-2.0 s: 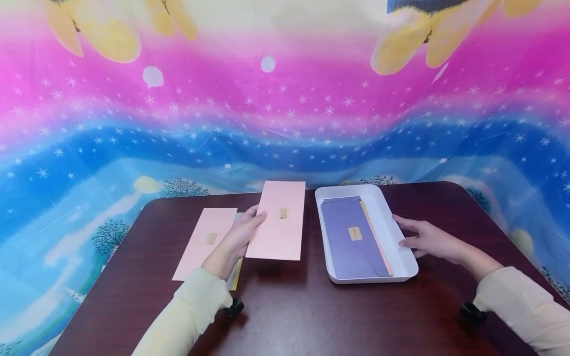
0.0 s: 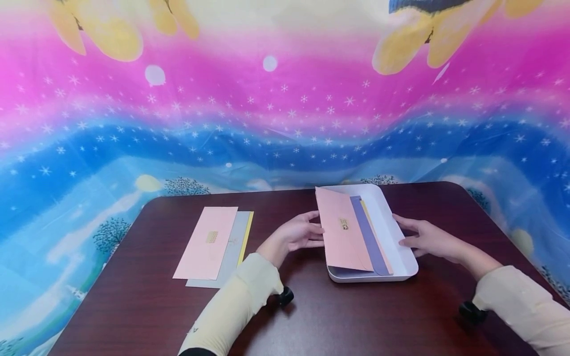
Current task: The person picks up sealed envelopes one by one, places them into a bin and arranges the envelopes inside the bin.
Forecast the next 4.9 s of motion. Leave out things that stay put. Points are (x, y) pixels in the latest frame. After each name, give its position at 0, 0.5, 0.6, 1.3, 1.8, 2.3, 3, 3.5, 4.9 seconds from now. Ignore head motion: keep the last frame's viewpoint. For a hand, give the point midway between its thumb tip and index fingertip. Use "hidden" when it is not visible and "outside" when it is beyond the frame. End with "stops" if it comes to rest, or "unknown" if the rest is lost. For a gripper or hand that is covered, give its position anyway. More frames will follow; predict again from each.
left hand: (326, 222) (329, 224) (330, 225) (328, 219) (323, 216) (303, 210) (246, 215) (218, 224) (197, 249)

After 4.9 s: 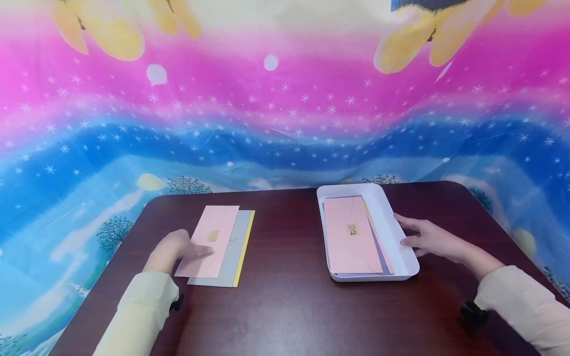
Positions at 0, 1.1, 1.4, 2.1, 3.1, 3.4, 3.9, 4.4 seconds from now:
pink envelope with gold sticker: (208, 240) (211, 235) (210, 233) (212, 226) (246, 216) (268, 212) (295, 215) (318, 213)
left hand: (199, 247) (200, 233) (199, 231) (200, 225) (229, 212) (251, 211) (279, 215) (300, 215)

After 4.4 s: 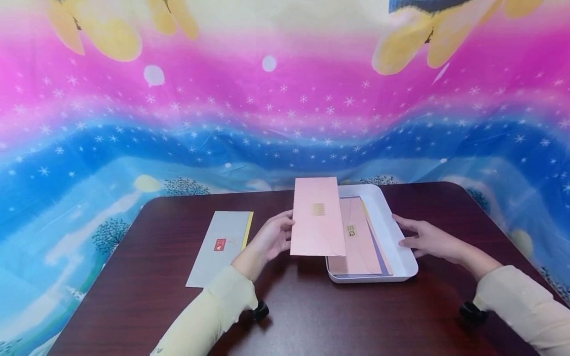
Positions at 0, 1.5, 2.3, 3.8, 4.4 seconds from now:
pink envelope with gold sticker: (317, 215) (345, 230) (352, 236) stops
left hand: (299, 216) (330, 224) (330, 228) (238, 225) (215, 235)

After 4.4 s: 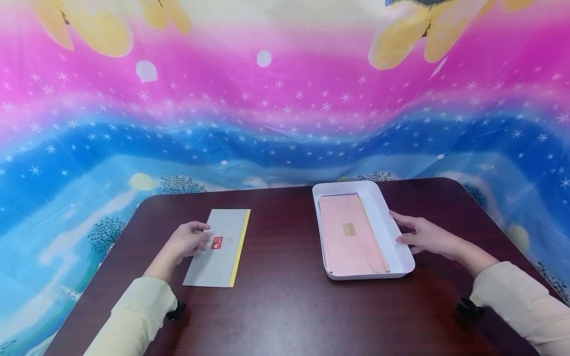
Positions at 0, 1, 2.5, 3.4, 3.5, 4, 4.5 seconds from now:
gray envelope with red sticker: (216, 246) (214, 246) (213, 241) (242, 229) (244, 225) (271, 214) (300, 210)
left hand: (212, 233) (206, 246) (205, 233) (228, 218) (230, 215) (256, 208) (282, 209)

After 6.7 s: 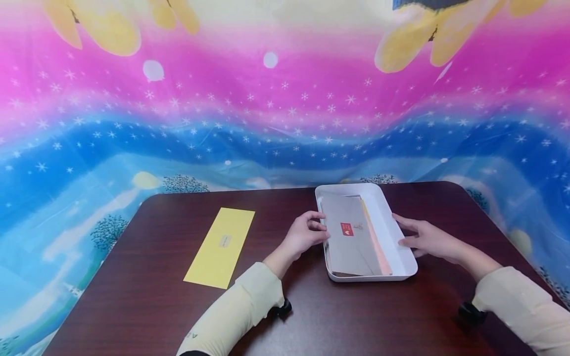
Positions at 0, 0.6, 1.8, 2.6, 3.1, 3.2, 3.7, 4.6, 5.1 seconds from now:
yellow envelope: (222, 245) (222, 245) (222, 245) (224, 247) (224, 250) (224, 249) (220, 250) (226, 238) (251, 236)
left hand: (331, 227) (330, 221) (256, 224) (214, 254) (212, 255) (211, 255) (209, 255) (219, 231) (240, 228)

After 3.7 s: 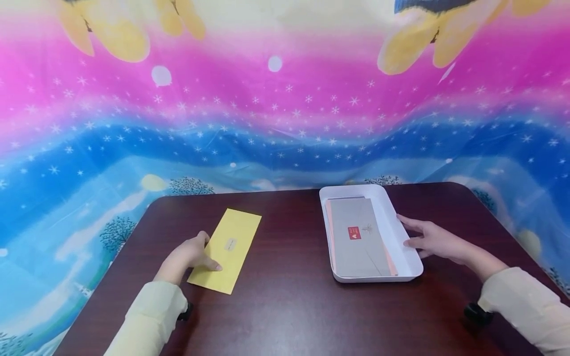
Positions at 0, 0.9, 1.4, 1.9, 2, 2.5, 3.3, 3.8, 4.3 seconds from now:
yellow envelope: (227, 248) (232, 236) (256, 233) (275, 222) (280, 219) (315, 212) (355, 223) (361, 227) hidden
left hand: (215, 256) (225, 231) (246, 229) (259, 217) (263, 215) (297, 212) (336, 220) (345, 223) unknown

